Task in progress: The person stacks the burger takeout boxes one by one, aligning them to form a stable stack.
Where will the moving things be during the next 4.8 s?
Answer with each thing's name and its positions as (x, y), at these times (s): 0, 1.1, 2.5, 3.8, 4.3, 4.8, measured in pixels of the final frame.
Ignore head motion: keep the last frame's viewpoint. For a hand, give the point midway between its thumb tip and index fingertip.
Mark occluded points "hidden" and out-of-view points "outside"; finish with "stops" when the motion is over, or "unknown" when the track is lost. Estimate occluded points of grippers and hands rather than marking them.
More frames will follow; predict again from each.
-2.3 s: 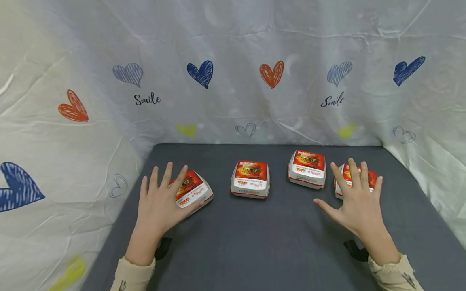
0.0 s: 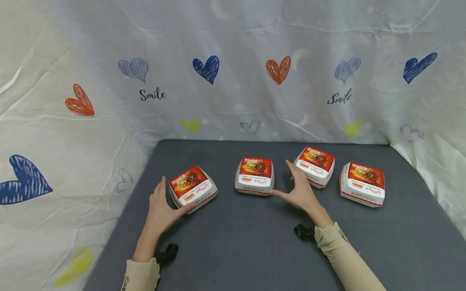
red and white burger box: (193, 189) (197, 190) (197, 188) (198, 184) (204, 185) (212, 190)
left hand: (167, 188) (172, 190) (173, 189) (174, 185) (179, 186) (187, 190)
right hand: (264, 175) (257, 173) stops

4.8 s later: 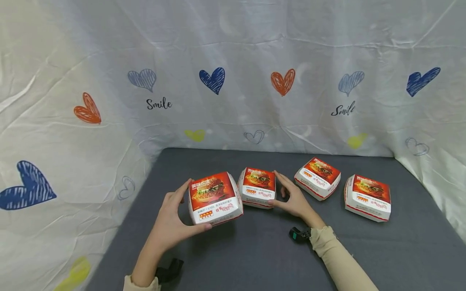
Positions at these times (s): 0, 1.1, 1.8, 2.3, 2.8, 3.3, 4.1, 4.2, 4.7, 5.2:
red and white burger box: (215, 200) (228, 212) (238, 218) (242, 224) (244, 227) (247, 230) (249, 234) (250, 235) (252, 240) (254, 243)
left hand: (189, 199) (203, 209) (212, 214) (216, 219) (219, 222) (222, 224) (226, 228) (226, 228) (230, 233) (231, 234)

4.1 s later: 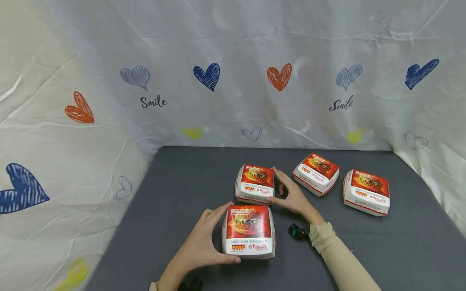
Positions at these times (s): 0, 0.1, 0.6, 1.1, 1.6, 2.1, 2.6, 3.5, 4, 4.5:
red and white burger box: (248, 232) (249, 232) (251, 237) (253, 241) (256, 247) stops
left hand: (225, 226) (225, 227) (229, 231) (230, 233) (232, 239) stops

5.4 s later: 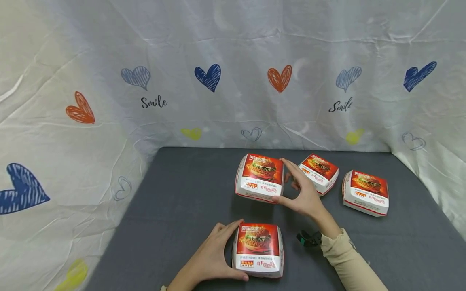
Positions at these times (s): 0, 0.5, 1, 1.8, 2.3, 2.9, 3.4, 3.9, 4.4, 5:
red and white burger box: (258, 250) (258, 250) (257, 250) (258, 250) (258, 250) (258, 250) (258, 252) (258, 258) (258, 265) (258, 271)
red and white burger box: (260, 178) (262, 179) (264, 182) (263, 186) (266, 189) (269, 195) (271, 202) (268, 214) (263, 225) (259, 236)
right hand: (261, 175) (265, 177) (267, 180) (268, 184) (273, 187) (276, 194) (279, 201) (275, 211) (268, 220) (263, 229)

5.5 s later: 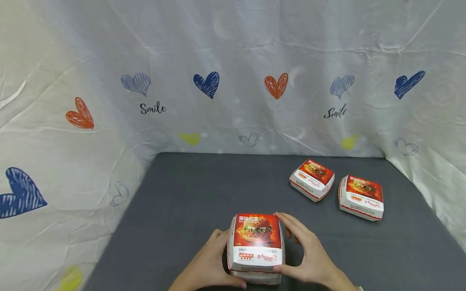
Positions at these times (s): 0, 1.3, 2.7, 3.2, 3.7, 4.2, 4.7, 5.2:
left hand: (233, 252) (226, 240) (232, 233) stops
right hand: (259, 235) (259, 235) (259, 235) (258, 235) (266, 225) (278, 202) (288, 189) (296, 183)

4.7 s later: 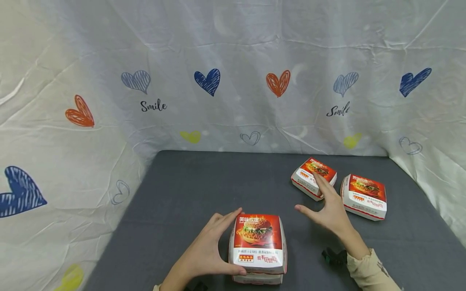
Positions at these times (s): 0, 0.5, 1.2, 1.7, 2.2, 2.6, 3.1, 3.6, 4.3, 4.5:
red and white burger box: (364, 196) (364, 196) (371, 194) (374, 194) stops
right hand: (289, 188) (297, 181) (307, 178) (309, 178) (308, 179) (309, 178) (311, 175) stops

